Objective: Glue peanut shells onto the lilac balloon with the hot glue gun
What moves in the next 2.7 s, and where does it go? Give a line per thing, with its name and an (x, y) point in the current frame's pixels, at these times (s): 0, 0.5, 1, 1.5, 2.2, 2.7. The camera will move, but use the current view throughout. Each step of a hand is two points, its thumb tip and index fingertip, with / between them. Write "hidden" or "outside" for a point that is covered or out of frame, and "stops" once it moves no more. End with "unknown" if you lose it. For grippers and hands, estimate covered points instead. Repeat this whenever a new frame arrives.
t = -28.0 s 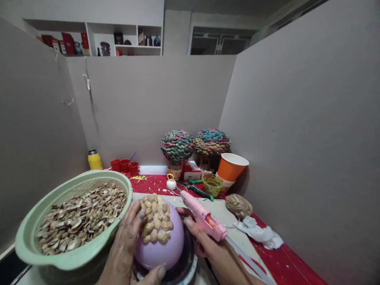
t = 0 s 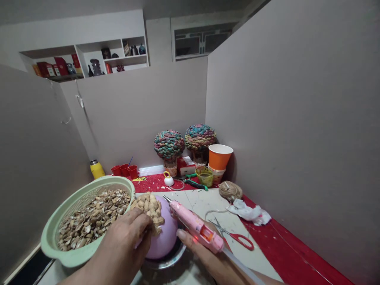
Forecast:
pink hot glue gun: (195, 224) (195, 226) (196, 224) (195, 224) (195, 225) (216, 243)
peanut shell: hidden hidden (151, 226) (151, 227) (149, 228) (167, 261)
left hand: (145, 231)/(152, 235) (144, 233)/(152, 227) (143, 232)/(152, 226) (143, 232)/(151, 227) (140, 230)/(145, 224) (163, 265)/(164, 261)
right hand: (180, 232)/(172, 206) (179, 228)/(173, 204) (179, 231)/(173, 203) (179, 231)/(172, 204) (179, 232)/(172, 206) (189, 247)/(185, 252)

